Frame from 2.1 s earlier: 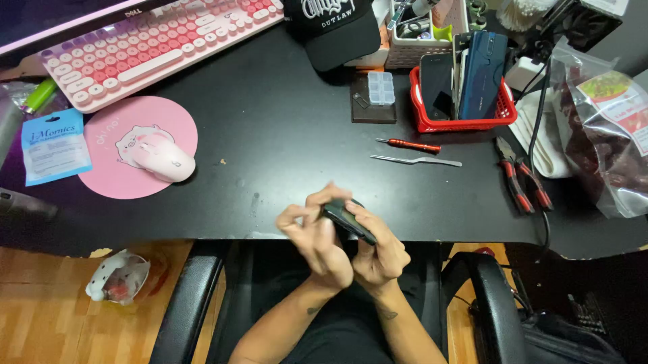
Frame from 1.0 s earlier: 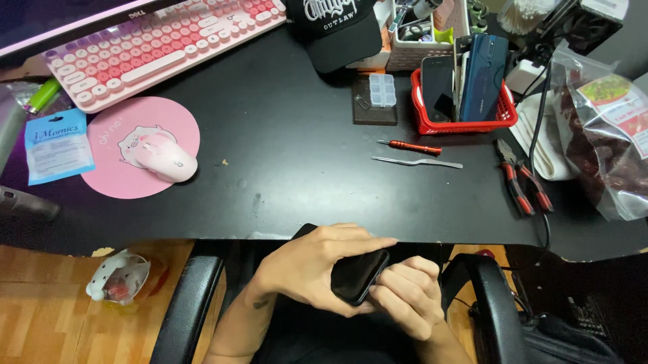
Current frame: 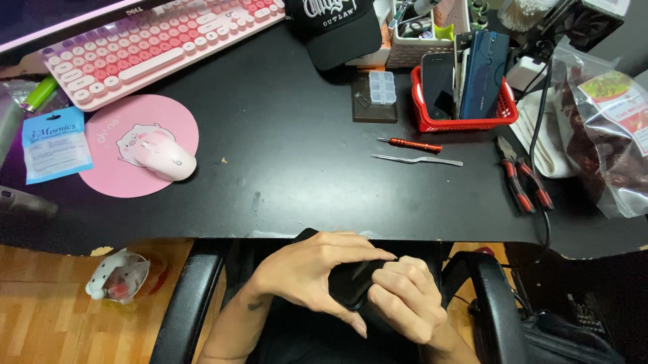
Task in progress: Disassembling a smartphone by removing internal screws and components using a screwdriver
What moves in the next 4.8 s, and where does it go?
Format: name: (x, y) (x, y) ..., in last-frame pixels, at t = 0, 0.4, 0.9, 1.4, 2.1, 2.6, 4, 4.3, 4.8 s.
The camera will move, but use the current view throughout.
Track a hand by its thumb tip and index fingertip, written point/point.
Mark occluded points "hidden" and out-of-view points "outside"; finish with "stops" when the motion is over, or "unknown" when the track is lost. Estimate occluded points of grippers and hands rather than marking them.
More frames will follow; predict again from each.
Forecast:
black smartphone: (342, 273) (343, 277) (348, 272) (354, 286) (360, 307) (360, 301) (353, 253) (351, 258) (405, 262)
left hand: (358, 338)/(393, 257) (363, 338)/(392, 258) (326, 288)/(376, 247) (328, 297)/(381, 251) (370, 315)/(391, 265) (363, 294)/(388, 259) (321, 259)/(384, 223) (317, 266)/(382, 228) (375, 270)/(436, 242)
right hand: (376, 297)/(378, 293) (372, 294)/(376, 289) (366, 277)/(379, 275) (372, 301)/(384, 299) (415, 339)/(398, 334) (404, 336)/(393, 330) (376, 258)/(381, 264) (376, 263)/(381, 274) (407, 280)/(424, 276)

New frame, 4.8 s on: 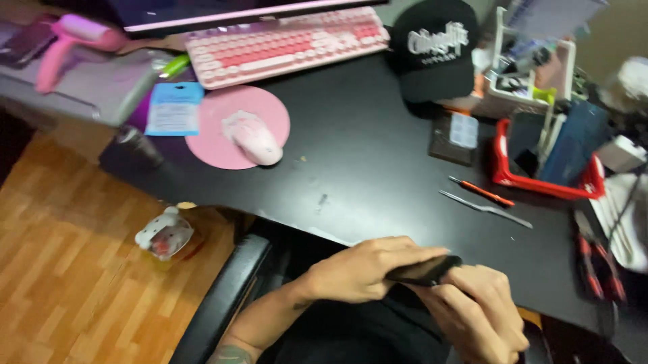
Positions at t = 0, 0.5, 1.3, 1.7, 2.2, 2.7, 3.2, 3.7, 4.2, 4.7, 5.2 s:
black smartphone: (415, 271) (415, 270) (372, 293) (374, 301) (374, 305) (372, 319) (370, 319) (348, 270) (350, 264) (381, 331) (384, 344)
iridescent blue phone back cover: hidden hidden hidden hidden hidden hidden hidden (374, 286) (451, 220) (339, 160) (318, 130)
left hand: (385, 277)/(447, 252) (377, 277)/(442, 251) (385, 302)/(408, 266) (385, 306)/(408, 272) (382, 304)/(406, 277) (391, 298)/(409, 290) (389, 307)/(405, 287) (384, 317)/(392, 248) (362, 278)/(385, 241) (399, 322)/(422, 310) (386, 336)/(419, 333)
right hand: (417, 288)/(435, 285) (415, 278)/(437, 283) (398, 304)/(416, 298) (404, 307)/(413, 307) (410, 313)/(419, 310) (425, 336)/(424, 322) (378, 331)/(413, 308) (367, 313)/(384, 300) (479, 203)/(486, 207) (344, 137)/(344, 135) (319, 169)/(320, 149)

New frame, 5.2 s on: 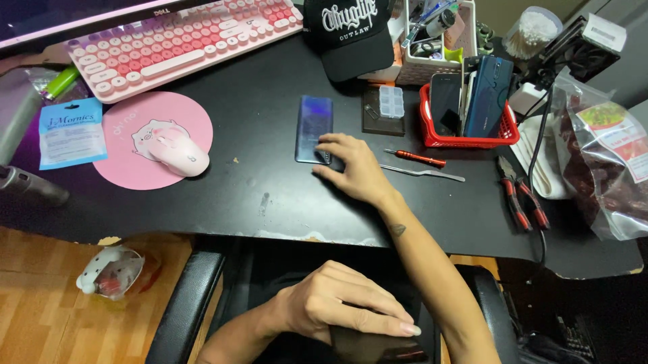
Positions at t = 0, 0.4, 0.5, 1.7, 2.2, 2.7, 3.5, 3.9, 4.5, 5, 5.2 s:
black smartphone: (375, 342) (376, 330) (377, 329) (373, 316) (374, 235) (360, 226) (352, 241) (346, 248) (348, 251) stops
left hand: (377, 334)/(409, 331) (378, 322)/(408, 319) (384, 320)/(409, 317) (389, 309)/(406, 299) (372, 222)/(395, 210) (366, 216)/(390, 208) (366, 230)/(393, 228) (373, 251)/(391, 234) (367, 241)/(391, 238) (374, 246)/(390, 244) (372, 249)/(392, 248)
right hand: (314, 170)/(315, 150) (312, 170)/(305, 143) (312, 171)/(309, 151) (401, 343)/(403, 325) (400, 265)/(412, 221) (397, 243)/(390, 222) (404, 274)/(398, 239) (402, 284)/(389, 249) (411, 274)/(382, 247) (411, 278)/(380, 252) (408, 284)/(379, 245)

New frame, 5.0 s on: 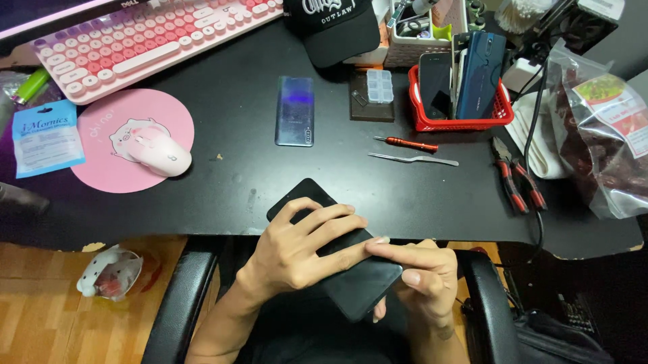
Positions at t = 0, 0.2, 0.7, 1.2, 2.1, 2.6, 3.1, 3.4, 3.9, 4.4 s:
black smartphone: (335, 249) (333, 251) (333, 256) (337, 256) (335, 268) (337, 278) (343, 285) (344, 291) (350, 299) (349, 302)
left hand: (361, 241)/(378, 239) (359, 245)/(380, 243) (355, 256)/(375, 250) (355, 248)/(372, 241) (338, 292)/(336, 305) (334, 307)/(327, 326) (339, 324)/(339, 332) (343, 329)/(340, 335) (351, 338)/(349, 340) (352, 333)/(340, 340)
right hand: (402, 272)/(369, 246) (399, 278)/(369, 239) (401, 280)/(370, 252) (397, 269)/(366, 250) (366, 269)/(355, 200) (370, 281)/(341, 191) (376, 261)/(348, 204) (373, 254)/(353, 213) (380, 234)/(359, 225) (379, 227)/(361, 230)

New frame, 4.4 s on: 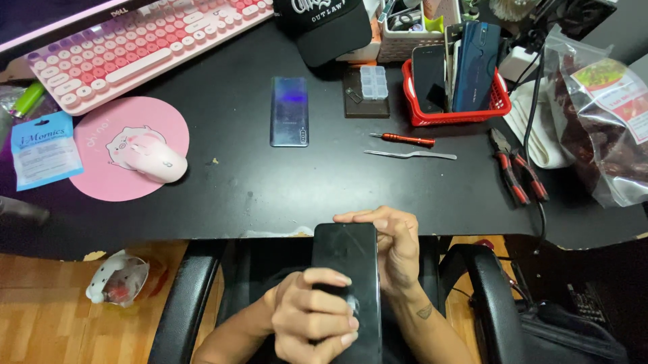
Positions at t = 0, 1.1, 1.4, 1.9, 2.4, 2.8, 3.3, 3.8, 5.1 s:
black smartphone: (346, 300) (328, 246) (328, 247) (336, 263) (339, 223) (357, 177) (347, 181) stops
left hand: (349, 331)/(338, 339) (343, 259)/(346, 257) (346, 259)/(347, 259) (351, 283)/(358, 289) (340, 193)/(335, 148) (393, 164)/(392, 114) (371, 162)/(380, 126) (371, 156)/(381, 120) (362, 141)/(375, 115)
right hand: (375, 223)/(357, 227) (368, 311)/(359, 242) (370, 300)/(359, 245) (359, 281)/(362, 257) (339, 231)/(349, 216) (396, 148)/(395, 125) (387, 143)/(382, 131) (382, 141)/(378, 128) (361, 154)/(365, 125)

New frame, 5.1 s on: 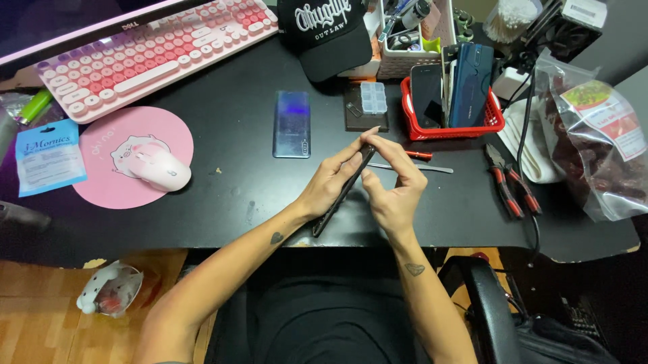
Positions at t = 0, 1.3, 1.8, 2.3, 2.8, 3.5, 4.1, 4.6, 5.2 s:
black smartphone: (344, 190) (345, 189) (355, 187) (357, 192) (351, 209) (348, 215) (351, 225) (351, 229) (351, 199)
left hand: (363, 154)/(376, 130) (350, 165)/(377, 127) (373, 210)/(377, 125) (364, 214)/(355, 129) (366, 225)/(352, 167) (357, 226)/(351, 177) (368, 232)/(365, 196) (368, 242)/(369, 212) (373, 254)/(390, 212)
right hand: (362, 166)/(366, 139) (348, 189)/(371, 139) (384, 181)/(377, 168) (373, 214)/(382, 145) (360, 219)/(363, 180) (374, 208)/(357, 189) (365, 218)/(361, 204) (365, 223)/(360, 215) (406, 171)/(402, 161)

